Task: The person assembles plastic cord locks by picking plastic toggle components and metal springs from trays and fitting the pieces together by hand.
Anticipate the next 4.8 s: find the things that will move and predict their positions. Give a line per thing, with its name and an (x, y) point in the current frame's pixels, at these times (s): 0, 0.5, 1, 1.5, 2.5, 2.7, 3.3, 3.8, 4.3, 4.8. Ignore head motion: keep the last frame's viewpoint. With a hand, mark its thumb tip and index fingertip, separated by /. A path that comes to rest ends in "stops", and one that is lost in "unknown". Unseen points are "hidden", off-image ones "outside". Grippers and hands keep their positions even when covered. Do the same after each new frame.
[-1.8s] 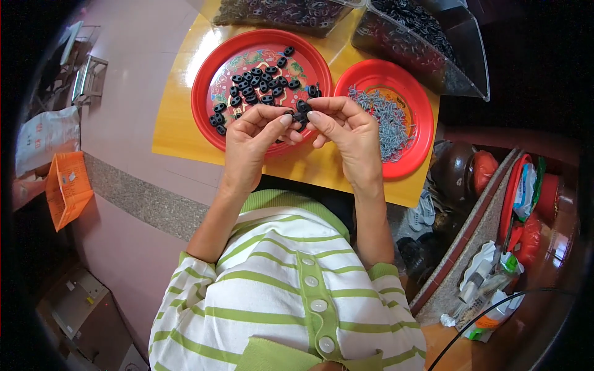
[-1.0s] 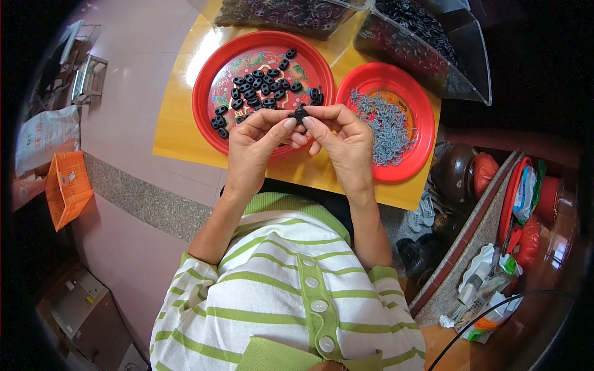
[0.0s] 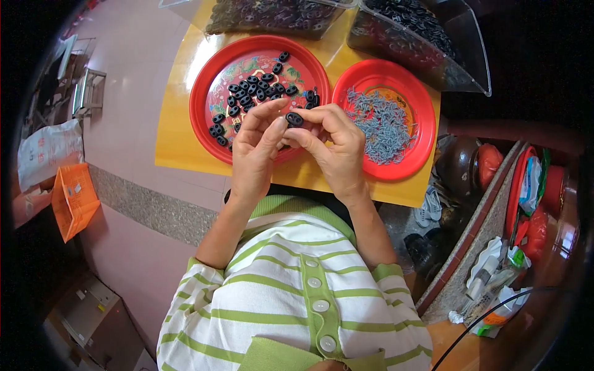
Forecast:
black cord lock housing: (294, 120) (295, 138) (300, 118) hidden hidden hidden hidden hidden hidden hidden
black cord lock plunger: hidden hidden hidden (280, 115) (298, 135) (301, 142) (310, 147) (304, 146) (308, 148) (310, 149)
left hand: (276, 117)/(286, 113) (284, 139)/(289, 128) (268, 116)/(286, 106) (268, 120)/(272, 109) (296, 138)/(292, 133) (299, 146)/(294, 141) (305, 149)/(301, 143) (301, 147)/(296, 142) (303, 150)/(300, 143) (304, 151)/(304, 144)
right hand: (293, 134)/(301, 113) (291, 151)/(299, 136) (304, 126)/(304, 110) (452, 45)/(458, 39) (358, 90)/(363, 90) (359, 91)/(362, 89) (363, 88)/(369, 88) (379, 85)/(382, 84) (381, 91)/(385, 90) (391, 83)/(388, 79)

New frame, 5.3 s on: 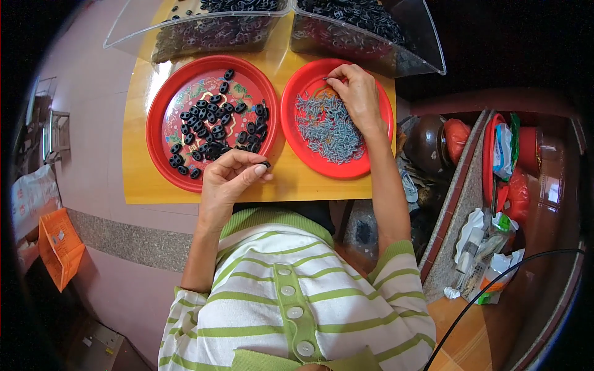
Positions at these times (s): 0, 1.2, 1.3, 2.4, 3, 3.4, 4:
black cord lock plunger: (265, 164) (267, 162) (268, 162) (237, 148) stops
small metal spring: (326, 79) hidden hidden (292, 107) (245, 141) stops
left hand: (260, 168)/(262, 159) (261, 165)/(261, 159) (262, 165)/(262, 159) (230, 153)/(235, 147) (236, 152)/(238, 147) stops
right hand: (333, 79)/(337, 76) (328, 87)/(331, 85) (322, 86)/(327, 84) (303, 112)/(300, 105) (256, 140)/(251, 136) (251, 146)/(250, 143) (251, 143)/(249, 139)

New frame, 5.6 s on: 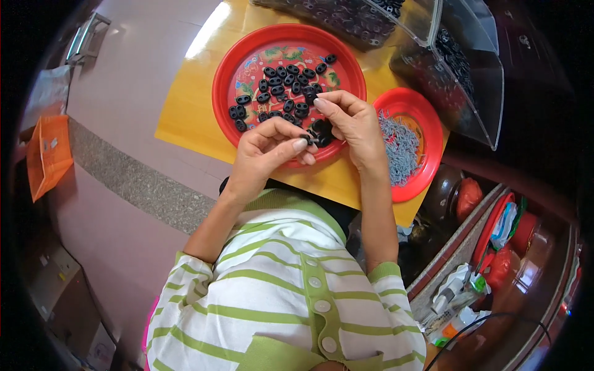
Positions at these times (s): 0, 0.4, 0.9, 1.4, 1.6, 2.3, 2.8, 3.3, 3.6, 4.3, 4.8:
black cord lock plunger: (305, 139) (296, 114) (310, 123) (317, 127) (317, 127) (310, 121) (307, 119) (312, 122) (313, 123) hidden hidden
black cord lock housing: (312, 99) (309, 115) (324, 118) (329, 114) (325, 112) (327, 116) (323, 116) (321, 120) (319, 122) (319, 119) (334, 136)
left hand: (300, 141)/(304, 136) (290, 119)/(294, 113) (305, 126)/(310, 119) (313, 130)/(316, 124) (313, 130)/(317, 126) (307, 124)/(307, 120) (304, 122)/(305, 120) (308, 125)/(309, 121) (309, 128)/(312, 124) (301, 116)/(308, 118) (325, 137)/(336, 122)
right hand: (320, 102)/(317, 102) (321, 119)/(320, 112) (332, 121)/(329, 106) (334, 122)/(334, 104) (326, 122)/(329, 105) (339, 123)/(333, 109) (333, 123)/(329, 110) unknown

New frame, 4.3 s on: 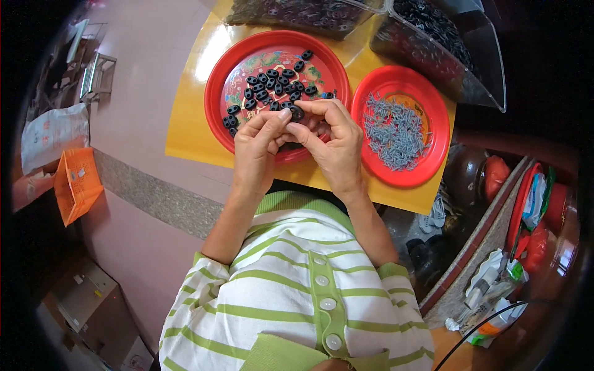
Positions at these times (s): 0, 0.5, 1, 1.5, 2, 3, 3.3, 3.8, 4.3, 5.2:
black cord lock housing: (295, 112) (313, 126) (323, 132) (477, 37) hidden hidden hidden hidden hidden hidden
black cord lock plunger: hidden hidden hidden hidden (266, 99) (331, 155) (334, 151) (333, 136) (322, 123) (321, 129)
small metal spring: hidden hidden hidden hidden hidden (388, 98) (394, 108) (348, 136) (328, 119) (328, 129)
left hand: (278, 113)/(286, 114) (303, 128)/(311, 112) (311, 135)/(319, 126) (269, 109)/(268, 99) (263, 100)/(263, 94) (324, 151)/(330, 148) (326, 149)/(332, 144) (326, 138)/(334, 127) (312, 125)/(316, 121) (313, 131)/(320, 127)
right hand: (295, 125)/(300, 106) (311, 139)/(312, 124) (322, 143)/(323, 131) (475, 44)/(480, 37) (401, 94)/(404, 93) (397, 96)/(395, 95) (403, 109)/(397, 105) (358, 145)/(359, 135) (333, 149)/(335, 139) (338, 130)/(334, 123)

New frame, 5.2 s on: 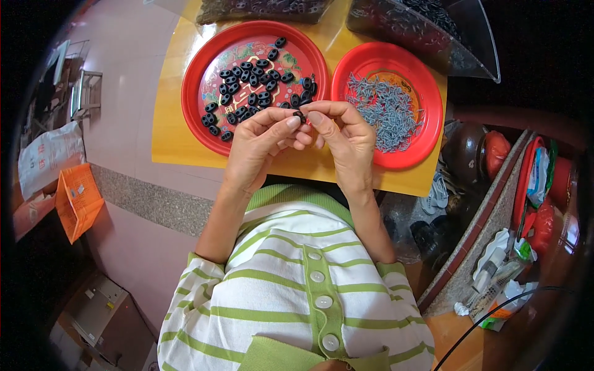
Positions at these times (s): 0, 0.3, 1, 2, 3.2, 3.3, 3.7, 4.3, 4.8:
black cord lock plunger: (299, 116) (299, 114) (293, 120) (296, 135) (293, 138) (294, 137) (293, 137) (271, 103) (278, 102)
small metal spring: (305, 116) (306, 114) (297, 121) (303, 138) (301, 140) (302, 139) (301, 140) hidden hidden
black cord lock housing: hidden hidden hidden hidden (286, 72) (286, 72) (284, 73) (291, 86) (293, 97)
left hand: (291, 119)/(298, 114) (290, 117)/(297, 114) (288, 123)/(294, 121) (290, 137)/(295, 136) (287, 139)/(290, 138) (287, 139)/(291, 136) (287, 138)/(291, 136) (267, 108)/(271, 106) (273, 106)/(276, 105)
right hand: (317, 115)/(312, 108) (317, 114)/(312, 109) (307, 122)/(304, 117) (280, 103)/(284, 92) (293, 69)/(297, 63) (293, 66)/(297, 61) (287, 73)/(291, 67) (301, 89)/(298, 77) (305, 100)/(299, 88)

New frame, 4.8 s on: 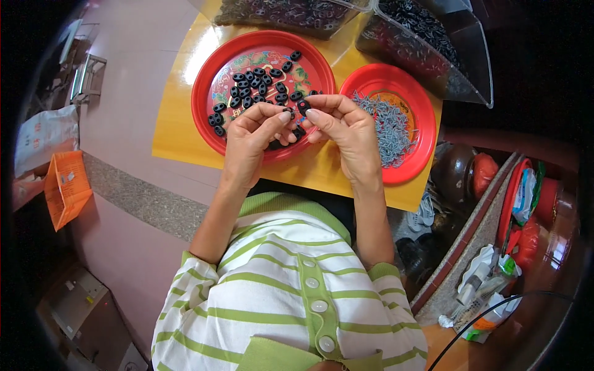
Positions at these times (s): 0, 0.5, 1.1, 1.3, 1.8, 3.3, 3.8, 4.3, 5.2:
black cord lock housing: (303, 108) (301, 108) (302, 111) (300, 110) (298, 112) (406, 59) hidden hidden hidden
left hand: (284, 114)/(286, 114) (284, 114)/(287, 114) (294, 115)/(301, 116) (288, 111)/(296, 113) (281, 113)/(287, 117) (278, 101)/(284, 89) (310, 112)/(309, 104) (309, 111)/(309, 100) (269, 141)/(271, 132)
right hand: (315, 112)/(310, 100) (309, 116)/(307, 101) (311, 115)/(308, 104) (307, 115)/(305, 105) (297, 125)/(303, 103) (404, 64)/(413, 55) (414, 78)/(414, 74) (367, 91)/(372, 92) (361, 110)/(362, 103)

